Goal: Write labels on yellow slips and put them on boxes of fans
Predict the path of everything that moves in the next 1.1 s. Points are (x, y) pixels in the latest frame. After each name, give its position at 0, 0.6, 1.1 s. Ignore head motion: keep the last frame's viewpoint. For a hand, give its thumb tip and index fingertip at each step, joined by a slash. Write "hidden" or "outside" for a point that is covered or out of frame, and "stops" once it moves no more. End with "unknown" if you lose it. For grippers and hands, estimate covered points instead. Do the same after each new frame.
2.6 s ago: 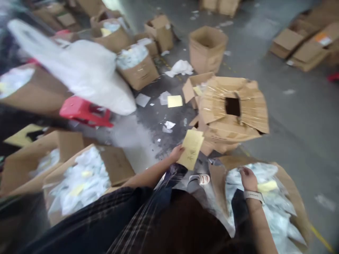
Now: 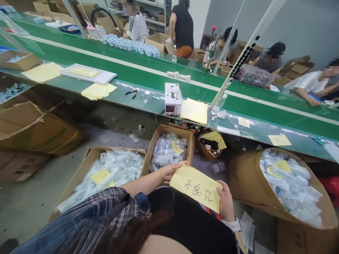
stack of yellow paper slips: (196, 188) (230, 129) (230, 119)
left hand: (183, 166)/(189, 167) (223, 126)/(221, 127) (221, 114)/(219, 118)
right hand: (217, 187)/(218, 181) (236, 131)/(233, 133) (234, 122)/(233, 121)

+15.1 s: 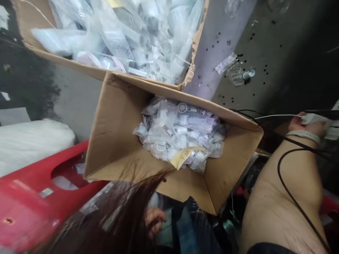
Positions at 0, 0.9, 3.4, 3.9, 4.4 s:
white charger with cable: (315, 120) outside outside outside outside
left hand: (158, 224)/(164, 225) (139, 216)/(143, 216) unknown
right hand: (325, 121)/(318, 119) outside outside unknown

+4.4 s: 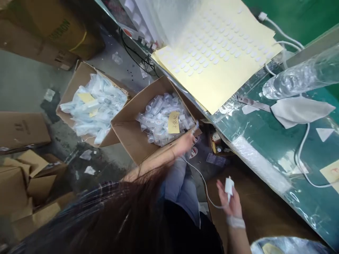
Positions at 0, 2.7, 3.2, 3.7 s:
white charger with cable: (229, 187) (239, 152) (217, 149) (226, 149)
left hand: (192, 132)/(192, 139) (215, 154)/(216, 154) (209, 156)/(208, 156) (211, 150)/(208, 151)
right hand: (230, 186)/(224, 182) (234, 154)/(231, 145) (219, 151)/(222, 142) (228, 153)/(227, 142)

